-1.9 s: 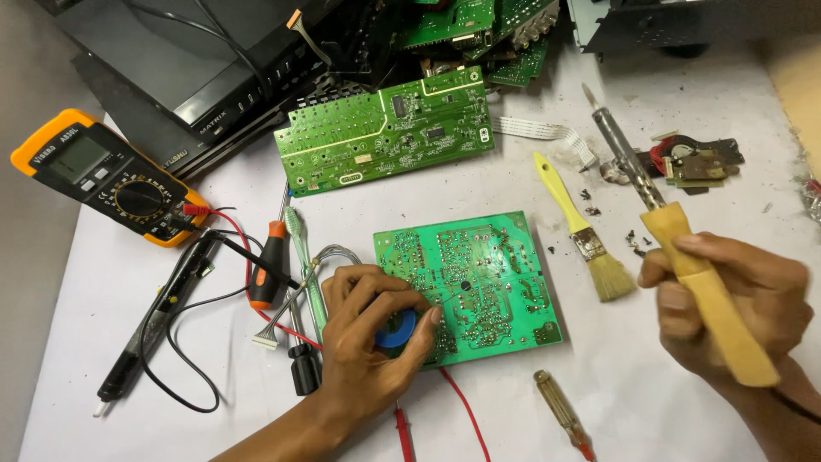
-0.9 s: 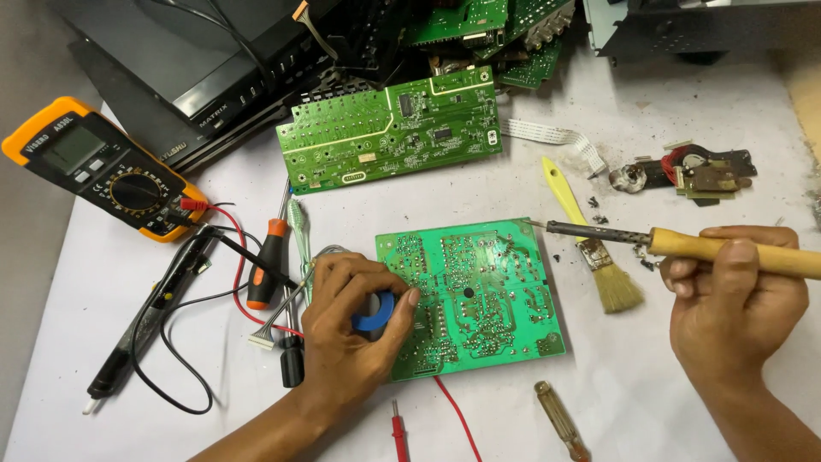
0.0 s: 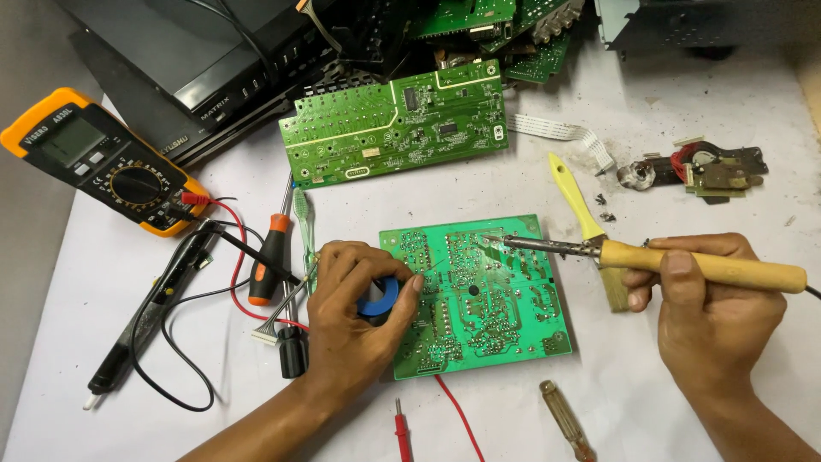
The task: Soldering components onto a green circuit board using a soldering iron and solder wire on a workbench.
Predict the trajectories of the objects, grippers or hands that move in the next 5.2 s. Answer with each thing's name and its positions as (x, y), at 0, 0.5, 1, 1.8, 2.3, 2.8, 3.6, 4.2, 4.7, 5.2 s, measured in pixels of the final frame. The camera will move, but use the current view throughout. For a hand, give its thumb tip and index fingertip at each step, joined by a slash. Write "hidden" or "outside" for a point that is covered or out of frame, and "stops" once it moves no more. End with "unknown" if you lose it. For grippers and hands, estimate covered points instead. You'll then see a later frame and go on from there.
soldering iron with wooden handle: (629, 257) (616, 250) (614, 249) (631, 248) (625, 246) (629, 248) (619, 249) (615, 249) stops
blue spool of solder wire: (377, 295) (378, 295) (378, 296) (377, 295) (377, 243) (399, 227) stops
left hand: (419, 277)/(408, 281) (420, 276)/(408, 282) (419, 276)/(409, 282) (419, 275)/(407, 279) (421, 244)/(408, 244) (436, 233)/(425, 235) stops
right hand: (678, 246)/(667, 254) (660, 236)/(652, 248) (659, 235)/(653, 249) (681, 236)/(673, 248) (674, 232)/(669, 247) (678, 234)/(674, 249) (665, 236)/(659, 248) (660, 238)/(656, 250) stops

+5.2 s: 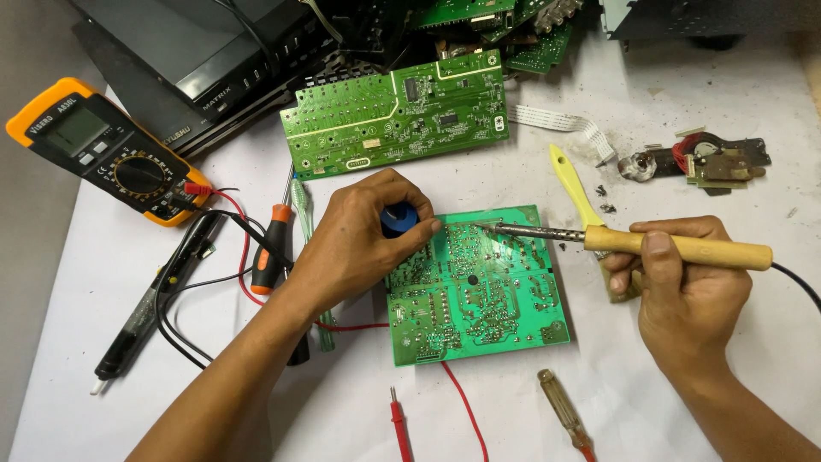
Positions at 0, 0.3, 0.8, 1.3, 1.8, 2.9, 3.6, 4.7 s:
blue spool of solder wire: (398, 218) (397, 218) (395, 215) (373, 196) (377, 199) (377, 216) (377, 277) (397, 261)
left hand: (437, 224)/(426, 226) (436, 223)/(427, 225) (435, 220)/(424, 221) (422, 194)/(409, 197) (425, 197)/(410, 200) (426, 210)/(415, 212) (420, 256)/(412, 259) (436, 253)/(427, 249)
right hand: (656, 228)/(652, 241) (658, 229)/(654, 241) (661, 229)/(654, 240) (663, 229)/(659, 240) (659, 231)/(653, 241) (675, 227)/(664, 234) (670, 234)/(663, 240) (673, 243)/(666, 245)

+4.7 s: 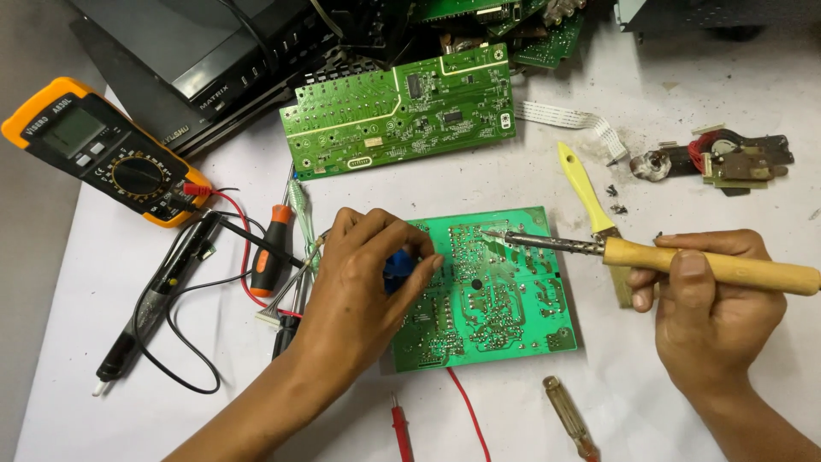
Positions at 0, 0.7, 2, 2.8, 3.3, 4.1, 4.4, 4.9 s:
blue spool of solder wire: (398, 266) (402, 258) (405, 258) (405, 257) (404, 257) (398, 254) (395, 251) (390, 249)
left hand: (438, 258)/(429, 253) (439, 248)/(430, 245) (441, 248)/(429, 248) (441, 248)/(429, 247) (440, 248)/(429, 248) (435, 243)/(423, 240) (433, 242)/(422, 236) (429, 238)/(417, 234)
right hand: (688, 249)/(679, 250) (681, 248)/(678, 248) (672, 250)/(670, 250) (669, 250)/(666, 252) (671, 249)/(666, 250) (668, 249)/(664, 249) (678, 250)/(676, 250) (675, 247)/(673, 246)

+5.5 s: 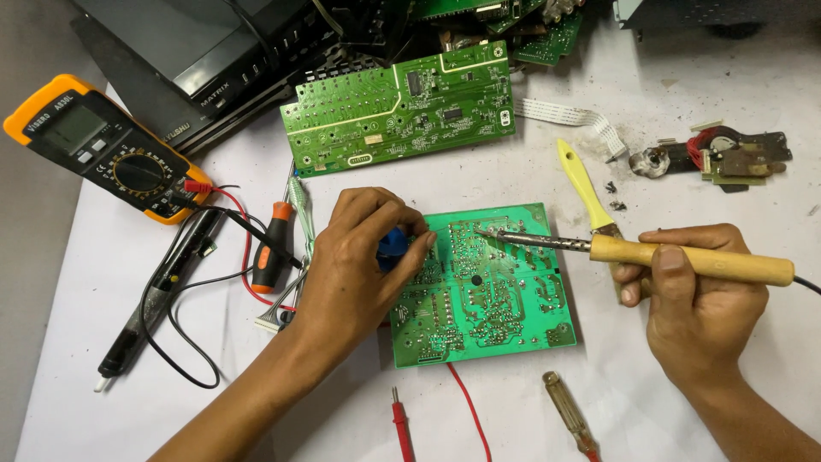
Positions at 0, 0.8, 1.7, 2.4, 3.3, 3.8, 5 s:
soldering iron with wooden handle: (618, 252) (621, 252) (622, 251) (618, 252) (688, 227) (803, 185) hidden
blue spool of solder wire: (391, 245) (390, 245) (391, 245) (390, 245) (388, 245) (360, 264) (363, 270)
left hand: (429, 234)/(419, 230) (427, 233)/(417, 229) (429, 233)/(419, 231) (428, 234)/(418, 229) (426, 232)/(416, 227) (404, 241)/(389, 239) (402, 246)/(389, 243)
right hand: (669, 246)/(669, 245) (673, 245)/(670, 245) (674, 243)/(672, 244) (669, 245)/(666, 245) (771, 225)/(739, 222) outside unknown

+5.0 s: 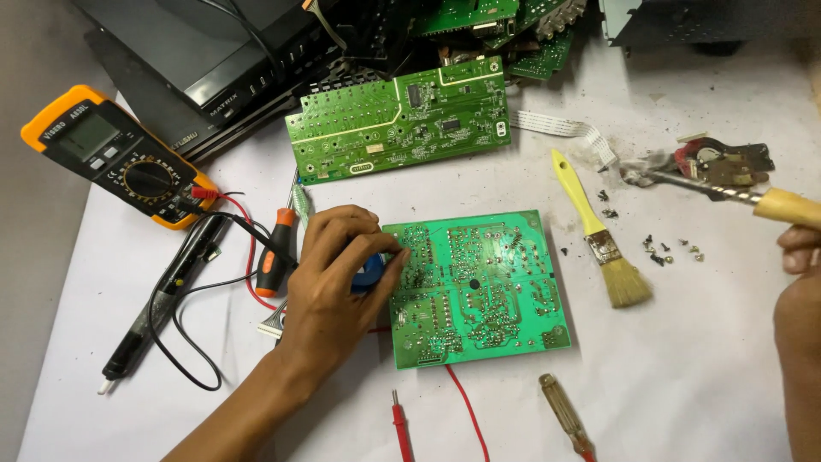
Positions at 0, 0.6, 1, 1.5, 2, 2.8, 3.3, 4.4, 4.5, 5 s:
blue spool of solder wire: (367, 271) (379, 274) (380, 274) (381, 274) (380, 274) (380, 274) (379, 274) (405, 257) stops
left hand: (404, 247)/(391, 245) (414, 259)/(404, 248) (415, 258)/(405, 250) (416, 258)/(406, 250) (416, 258)/(406, 251) (416, 257)/(406, 249) (415, 256)/(406, 248) (441, 247)/(432, 242) stops

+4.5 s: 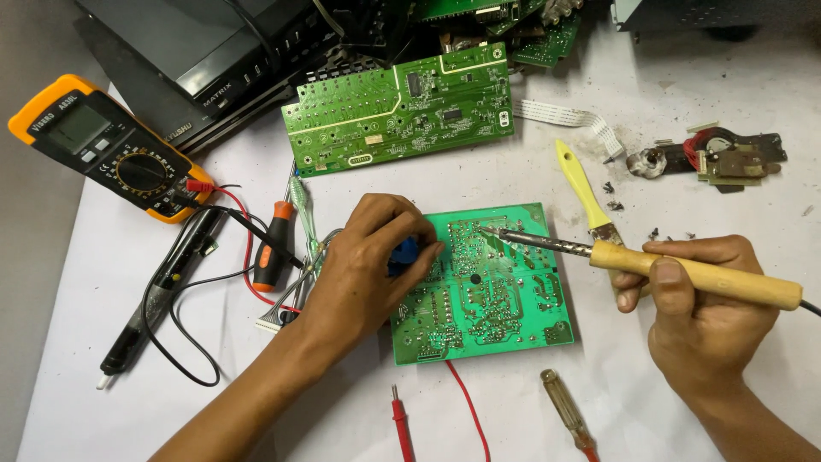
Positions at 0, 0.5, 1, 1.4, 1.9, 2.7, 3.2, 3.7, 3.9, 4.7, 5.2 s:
blue spool of solder wire: (404, 253) (404, 254) (405, 254) (405, 253) (404, 253) (398, 249) (390, 246) (336, 246) (318, 253) (364, 265) (371, 268)
left hand: (441, 244)/(431, 239) (442, 243)/(432, 240) (442, 245)/(434, 240) (442, 245)/(434, 239) (442, 244)/(434, 238) (435, 238)/(425, 233) (427, 232)/(417, 231) (383, 228)/(369, 225) (369, 231)/(353, 234) (400, 241)/(389, 238) (404, 244)/(392, 241)

